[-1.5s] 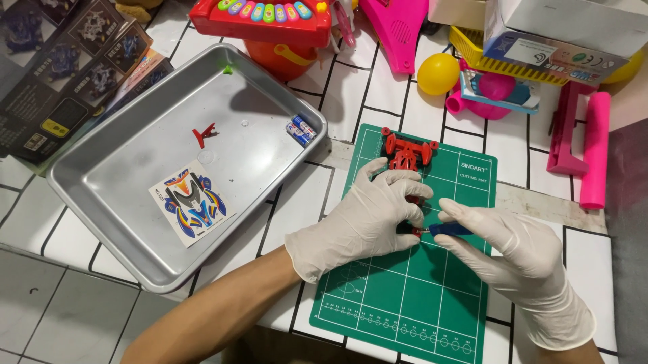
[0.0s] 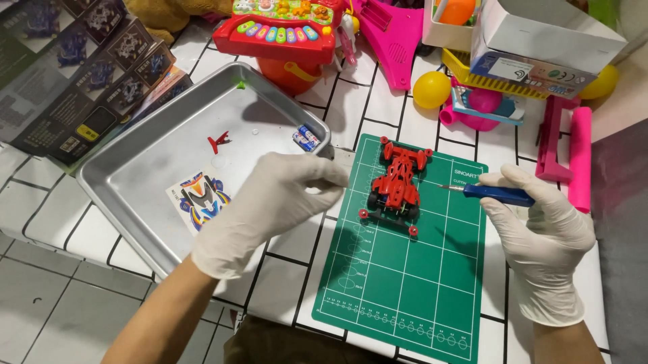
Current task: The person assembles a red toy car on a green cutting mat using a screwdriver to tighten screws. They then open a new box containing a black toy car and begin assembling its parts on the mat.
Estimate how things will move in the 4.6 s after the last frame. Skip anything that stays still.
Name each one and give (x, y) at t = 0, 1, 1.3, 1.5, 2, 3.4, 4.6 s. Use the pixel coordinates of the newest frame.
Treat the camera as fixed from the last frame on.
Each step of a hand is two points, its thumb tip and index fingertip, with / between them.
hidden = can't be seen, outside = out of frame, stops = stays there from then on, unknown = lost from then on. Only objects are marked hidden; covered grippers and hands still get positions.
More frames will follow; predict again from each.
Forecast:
red toy car: (396, 184) (396, 184) (396, 184) (396, 184) (396, 184) (395, 243) (394, 252)
blue-handled screwdriver: (488, 192) (480, 197) (474, 199) (474, 200) (476, 200) (457, 179) (445, 185)
left hand: (342, 189)/(347, 182) (418, 195)/(426, 168) (420, 197)/(427, 170) (420, 197)/(425, 167) (422, 193)/(426, 159) (401, 226)/(404, 190) (401, 230)/(417, 192)
right hand: (481, 196)/(509, 168) (475, 199)/(494, 176) (469, 204)/(490, 180) (465, 204)/(490, 180) (469, 204)/(497, 176) (458, 183)/(470, 149) (442, 189)/(449, 162)

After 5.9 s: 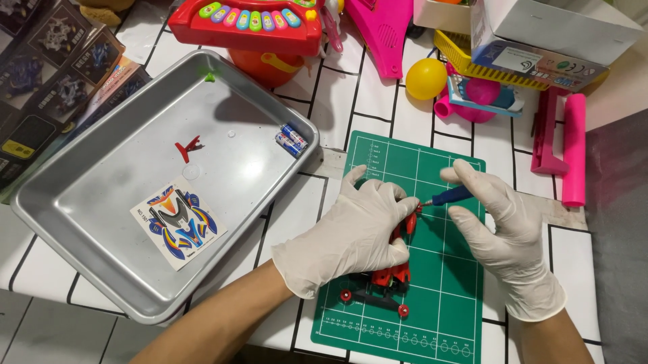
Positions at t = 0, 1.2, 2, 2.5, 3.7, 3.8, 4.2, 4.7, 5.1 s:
red toy car: (392, 259) (391, 260) (391, 260) (391, 256) (384, 248) stops
blue-handled screwdriver: (450, 196) (447, 199) (447, 203) (471, 203) (472, 199) (471, 200) (476, 197) (480, 192) (479, 182)
colorful sticker sheet: (179, 221) (179, 221) (179, 221) (179, 221) (100, 155) (120, 156) (130, 190) stops
small red plastic car part: (187, 149) (187, 149) (187, 149) (187, 149) (187, 149) (187, 149) (174, 132) (287, 147) (231, 117)
blue AA battery: (295, 136) (295, 136) (295, 136) (295, 136) (295, 136) (295, 136) (295, 136) (293, 132) (274, 109)
left hand: (402, 245)/(414, 201) (401, 245)/(415, 199) (402, 245)/(415, 201) (395, 244)/(408, 192) (59, 163)/(31, 144) (113, 163)/(96, 121) (175, 140)/(170, 134) (286, 160)/(290, 160) (231, 125)/(238, 121)
right hand: (451, 207)/(462, 167) (446, 203)/(457, 174) (443, 204)/(452, 180) (462, 200)/(488, 170) (465, 192)/(490, 166) (466, 194)/(490, 169) (471, 189)/(497, 166) (475, 186)/(500, 163) (470, 180)/(493, 166)

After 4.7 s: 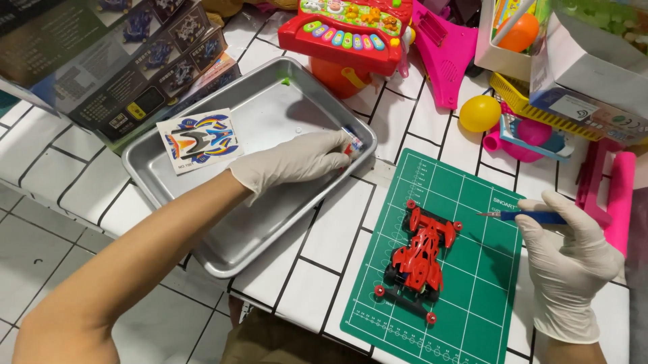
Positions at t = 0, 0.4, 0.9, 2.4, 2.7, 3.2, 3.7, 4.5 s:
blue-handled screwdriver: (526, 216) (525, 209) (483, 208) (495, 212) stops
small red plastic car part: (348, 150) (307, 115) (276, 137) (440, 258) (443, 257) (429, 269) (413, 272) hidden
blue AA battery: (353, 139) (340, 116) stops
left hand: (346, 160)/(347, 161) (306, 122)/(310, 120) (276, 146)/(276, 118) (433, 259)/(438, 244) (434, 264)/(438, 253) (431, 279)/(432, 262) (417, 264)/(421, 242) (417, 270)/(419, 241)
right hand: (520, 213)/(549, 194) (515, 208)/(540, 198) (482, 217)/(493, 215) (436, 267)/(446, 253) (455, 260)/(459, 252) (442, 265)/(443, 257) (427, 267)/(422, 258) (429, 268)/(412, 262)

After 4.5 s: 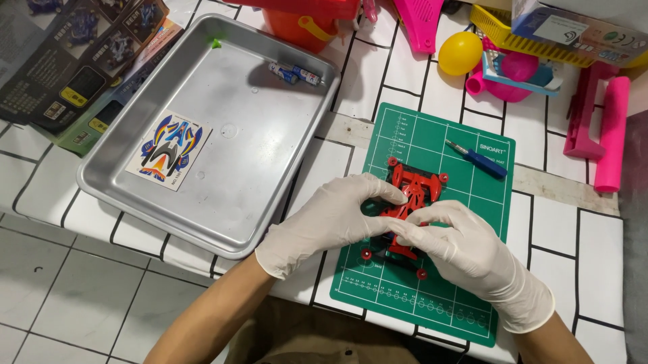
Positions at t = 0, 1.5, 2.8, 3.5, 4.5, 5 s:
red toy car: (407, 214) (410, 217) (384, 175) (378, 165) (371, 156) (371, 142)
blue-handled screwdriver: (479, 160) (479, 160) (521, 148) (529, 151) stops
open cardboard box: (582, 22) (582, 22) (582, 22) outside (587, 19) (452, 190)
left hand: (401, 231)/(403, 201) (422, 221)/(395, 195) (382, 170)/(364, 179) (374, 163)/(373, 161) (365, 146)/(367, 144) (358, 139)/(363, 133)
right hand: (416, 227)/(396, 224) (432, 238)/(431, 217) (527, 155)/(530, 143) (571, 72)/outside (551, 76)/(593, 67) (427, 265)/(439, 265)

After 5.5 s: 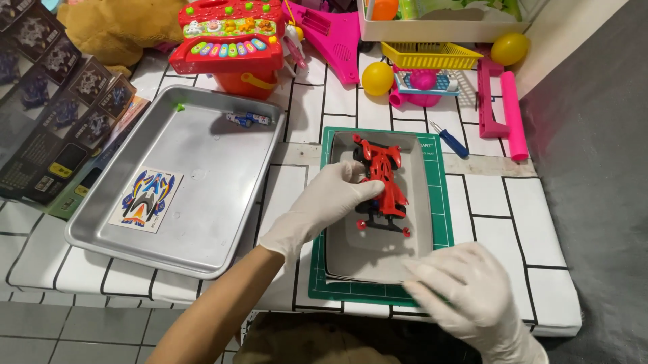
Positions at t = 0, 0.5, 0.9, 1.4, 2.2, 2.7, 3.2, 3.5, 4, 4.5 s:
red toy car: (382, 184) (394, 187) (394, 197) (395, 196) (389, 160) (394, 160) (398, 162) (394, 144) (349, 186) (359, 193)
open cardboard box: (380, 208) (381, 207) (381, 207) (382, 204) (381, 168) (388, 162) (390, 165) (380, 146) (338, 185) (345, 193)
left hand: (383, 183)/(366, 168) (390, 186)/(379, 197) (391, 201)/(367, 195) (346, 198)/(324, 184) (331, 158)/(330, 142) (337, 169)/(330, 145) (336, 150)/(331, 138) (325, 150)/(324, 135) (284, 162)/(303, 143) (303, 179)/(311, 165)
right hand: (404, 279)/(409, 263) (453, 218)/(450, 207) (445, 228)/(442, 214) (441, 210)/(440, 190) (424, 167)/(422, 146) (436, 176)/(438, 156) (437, 181)/(439, 164) (438, 167)/(433, 164) (357, 270)/(381, 243) (345, 261)/(369, 246)

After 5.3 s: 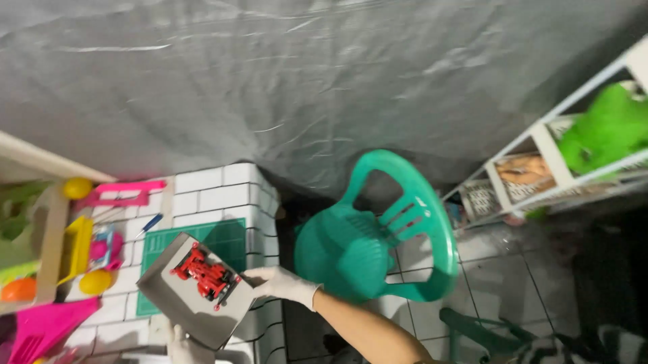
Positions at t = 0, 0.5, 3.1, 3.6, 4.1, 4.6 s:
red toy car: (206, 274) (406, 271) outside hidden hidden hidden
open cardboard box: (197, 291) (393, 254) outside hidden hidden hidden
left hand: (185, 326)/(173, 313) (337, 256)/(332, 235) unknown
right hand: (249, 295)/(240, 275) (421, 317)/(411, 279) outside unknown

